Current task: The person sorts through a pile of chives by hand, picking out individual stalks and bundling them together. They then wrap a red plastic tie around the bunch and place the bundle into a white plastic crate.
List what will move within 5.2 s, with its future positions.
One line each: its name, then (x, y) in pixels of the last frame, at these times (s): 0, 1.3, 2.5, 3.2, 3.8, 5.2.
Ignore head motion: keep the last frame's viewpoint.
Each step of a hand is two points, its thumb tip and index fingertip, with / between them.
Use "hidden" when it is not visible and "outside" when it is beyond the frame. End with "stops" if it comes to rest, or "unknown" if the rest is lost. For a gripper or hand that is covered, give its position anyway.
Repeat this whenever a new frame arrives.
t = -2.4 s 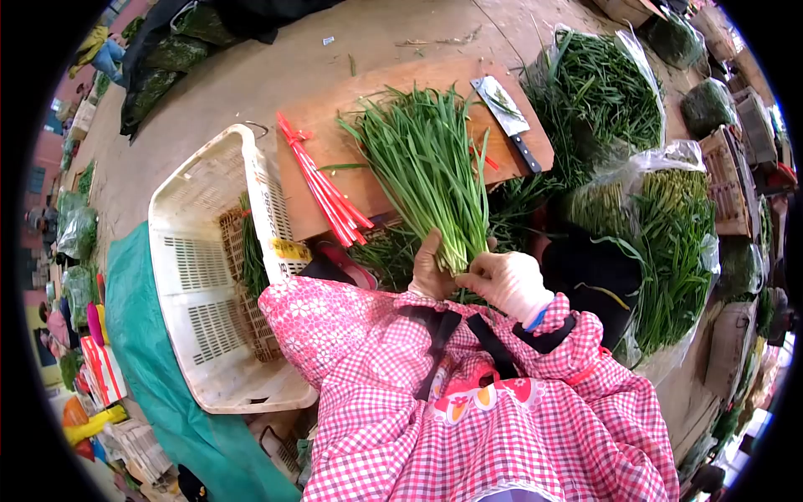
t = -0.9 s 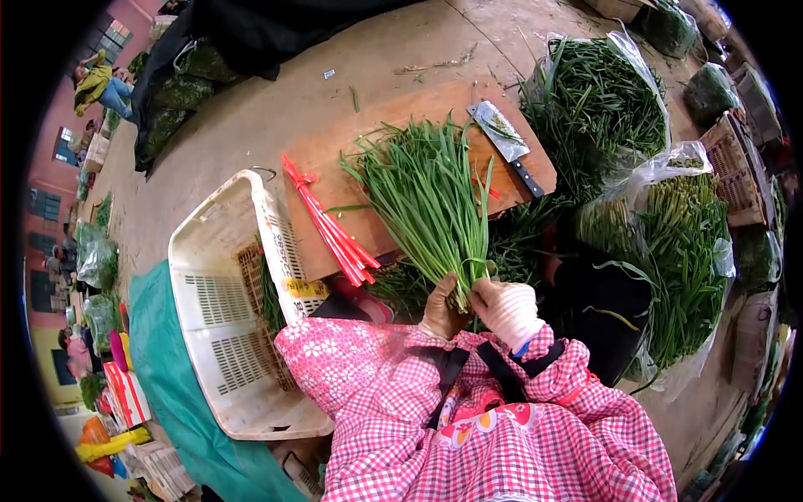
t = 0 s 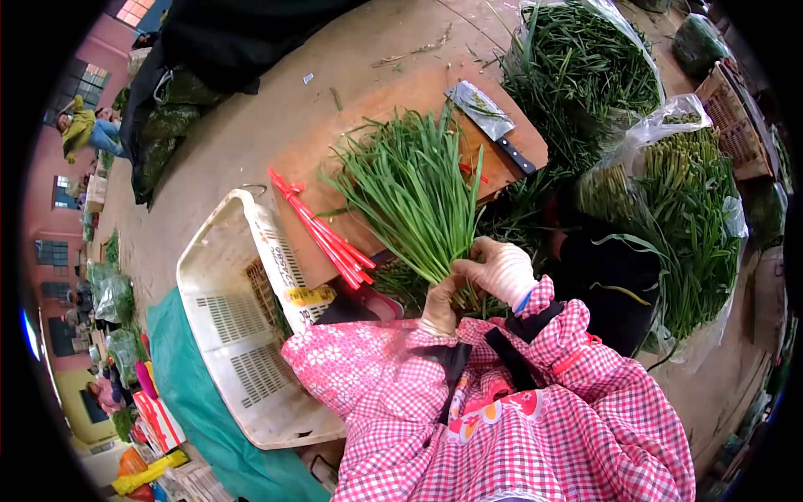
bunch of green chives: (417, 201) (399, 239) (416, 249) (417, 249) (430, 252) (467, 237)
left hand: (457, 275)/(470, 267) (453, 356)/(455, 342) (459, 366)/(462, 355) (463, 365)/(464, 348) (462, 366)/(467, 347) (453, 380)/(454, 371)
right hand: (459, 266)/(477, 259) (563, 239)/(552, 217) (527, 273)/(517, 268) (508, 304)/(500, 294) (509, 339)/(497, 343) (616, 308)/(615, 300)

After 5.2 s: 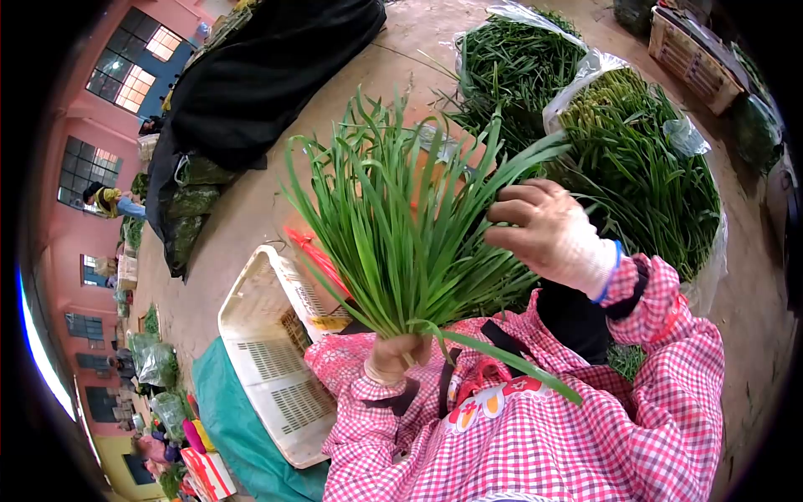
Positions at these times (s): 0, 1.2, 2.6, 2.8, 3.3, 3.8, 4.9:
bunch of green chives: (401, 232) (382, 239) (344, 249) (340, 255) (333, 276) (297, 314) (307, 315)
single chive stalk: hidden hidden hidden hidden (414, 154) (415, 80) hidden
left hand: (414, 344)/(420, 341) (404, 355)/(416, 353) (376, 332)/(390, 328) (378, 336)/(391, 340) (364, 354)/(370, 360) (324, 390)/(337, 368) (335, 387)/(348, 378)
right hand: (514, 245)/(497, 235) (442, 319)/(436, 309) (409, 302)/(408, 287) (410, 294)/(402, 279) (432, 180)/(428, 176) (437, 78)/(421, 83) (417, 309)/(415, 290)

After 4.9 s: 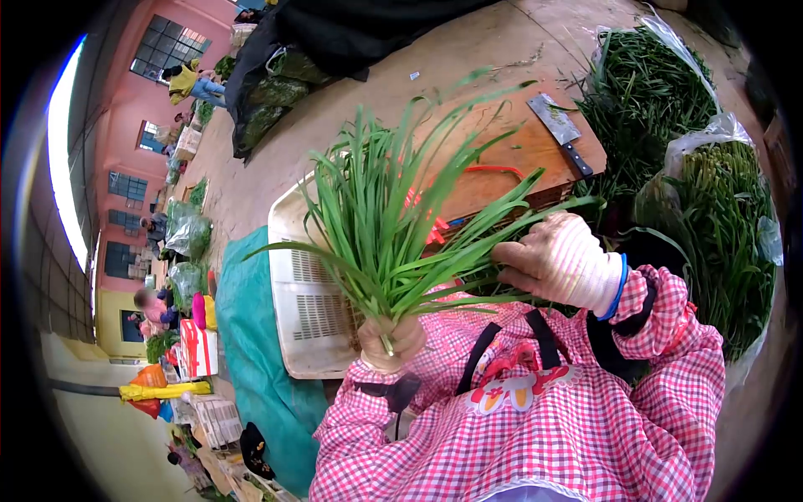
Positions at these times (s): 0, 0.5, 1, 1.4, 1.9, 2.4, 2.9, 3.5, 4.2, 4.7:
bunch of green chives: (386, 238) (400, 220) (412, 220) (444, 224) (485, 246) (500, 255) (486, 261) (481, 267) (467, 267) (460, 277)
single chive stalk: hidden hidden hidden hidden hidden (518, 191) (624, 79) hidden hidden hidden
single chive stalk: hidden hidden hidden hidden hidden hidden hidden hidden (597, 117) (645, 120)
left hand: (386, 322)/(403, 318) (417, 320)/(435, 305) (430, 325)/(436, 312) (441, 332)/(442, 323) (456, 336)/(472, 310) (465, 331)/(484, 307) (444, 358)/(455, 329) (447, 360)/(454, 344) (432, 361)/(441, 339) (424, 371)/(433, 343)
right hand: (509, 278)/(515, 258) (473, 297)/(475, 283) (546, 268)/(544, 268) (626, 171)/(616, 151) (524, 173)/(504, 163) (531, 178)/(516, 161) (692, 49)/(689, 45) (566, 184)/(547, 164) (691, 54)/(689, 51) (717, 62)/(720, 60)

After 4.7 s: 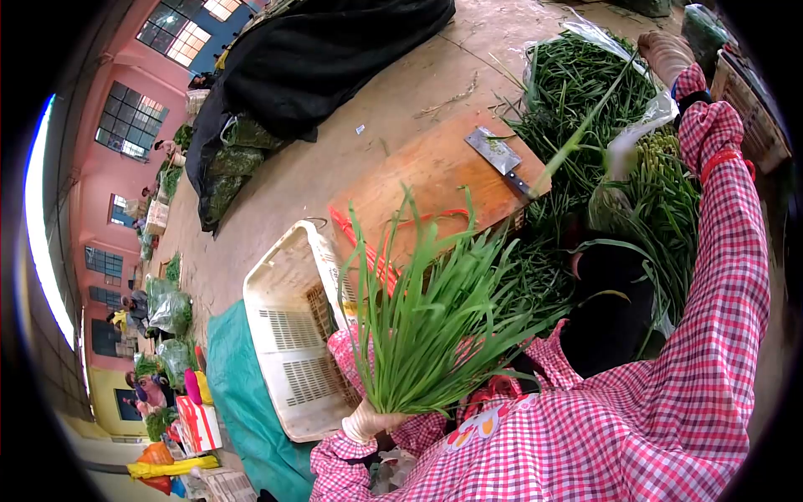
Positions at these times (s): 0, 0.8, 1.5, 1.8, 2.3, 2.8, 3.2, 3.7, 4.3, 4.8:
bunch of green chives: (424, 326) (418, 329) (424, 331) (438, 332) (410, 336) (407, 336) (421, 320) (430, 306) (423, 335) (373, 322)
single chive stalk: hidden hidden (484, 232) (480, 239) (567, 43) (614, 61) (667, 89) (702, 413) hidden hidden
left hand: (408, 418)/(412, 391) (400, 421)/(403, 391) (411, 420)/(412, 392) (407, 419)/(412, 387) (394, 418)/(393, 391) (388, 418)/(390, 396) (395, 401)/(400, 380) (389, 384)/(396, 350) (391, 414)/(397, 387) (357, 411)/(360, 395)
right hand: (643, 43)/(645, 40) (543, 130)/(532, 121) (499, 236)/(492, 231) (517, 192)/(514, 185) (629, 50)/(628, 45) (634, 89)/(633, 83) (746, 113)/(736, 94) unknown

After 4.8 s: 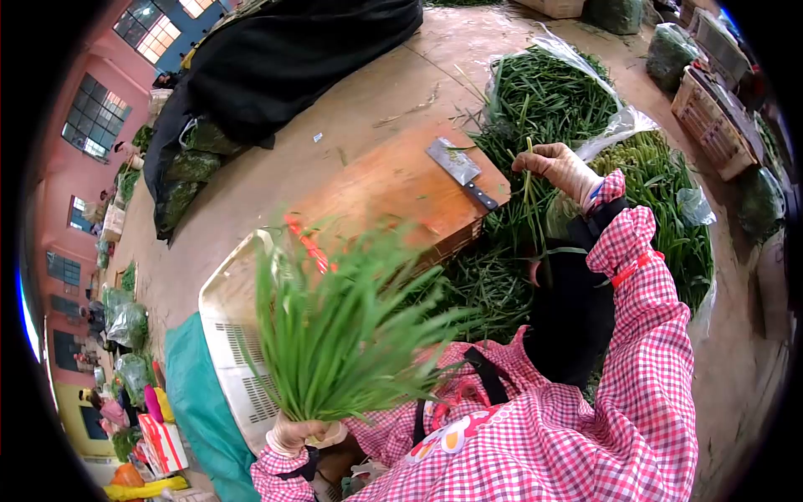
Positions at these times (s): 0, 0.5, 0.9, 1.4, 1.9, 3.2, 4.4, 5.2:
bunch of green chives: (336, 336) (352, 207) (418, 236) (411, 239) (455, 169) (450, 249) (361, 212) (391, 124)
single chive stalk: (528, 182) (545, 111) hidden hidden hidden hidden hidden hidden
left hand: (328, 427)/(328, 411) (357, 260)/(363, 270) (433, 274)/(441, 277) (424, 282)/(433, 286) (412, 262)/(408, 240) (411, 321)/(415, 281) (368, 234)/(371, 201) (406, 150)/(401, 141)
right hand: (518, 160)/(515, 166) (544, 153)/(546, 150) (467, 287)/(462, 272) (453, 314)/(439, 284) (436, 318)/(424, 283) (474, 238)/(444, 229) (388, 264)/(363, 249) (400, 159)/(390, 146)

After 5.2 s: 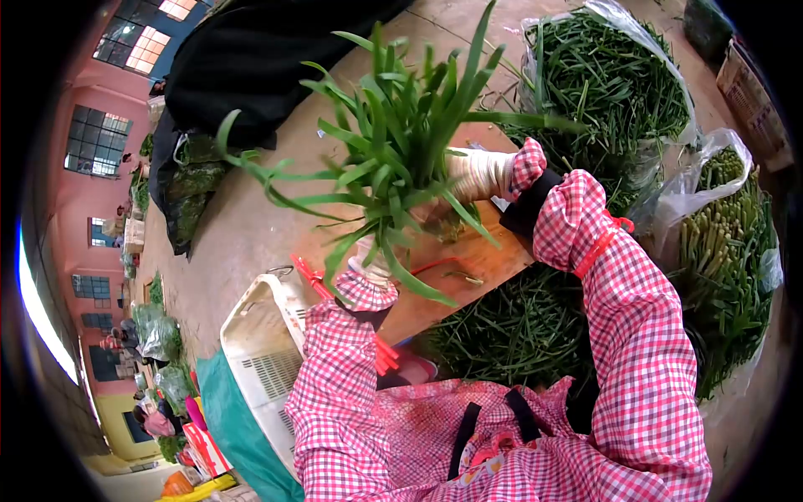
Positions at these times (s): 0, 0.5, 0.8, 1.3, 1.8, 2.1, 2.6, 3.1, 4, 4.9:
bunch of green chives: (401, 157) (328, 200) (324, 347) (314, 425) (328, 437) (341, 437) (350, 420) (327, 413) (304, 419) (275, 395)
single chive stalk: hidden hidden hidden hidden hidden hidden (425, 454) (472, 466) (407, 470) (406, 257)
left hand: (430, 199)/(420, 179) (333, 206)/(357, 158) (319, 332)/(344, 298) (231, 432)/(240, 414) (264, 457)/(274, 437) (286, 456)/(294, 444) (286, 442)/(294, 428) (260, 447)/(266, 427) (246, 457)/(249, 436) (243, 439)/(244, 431)
right hand: (422, 221)/(405, 192) (348, 261)/(334, 232) (370, 389)/(357, 317) (471, 472)/(468, 459) (444, 441)/(440, 426) (428, 441)/(423, 432) (455, 461)/(451, 456) (534, 448)/(527, 446) (434, 459)/(427, 451) (457, 298)/(438, 285)

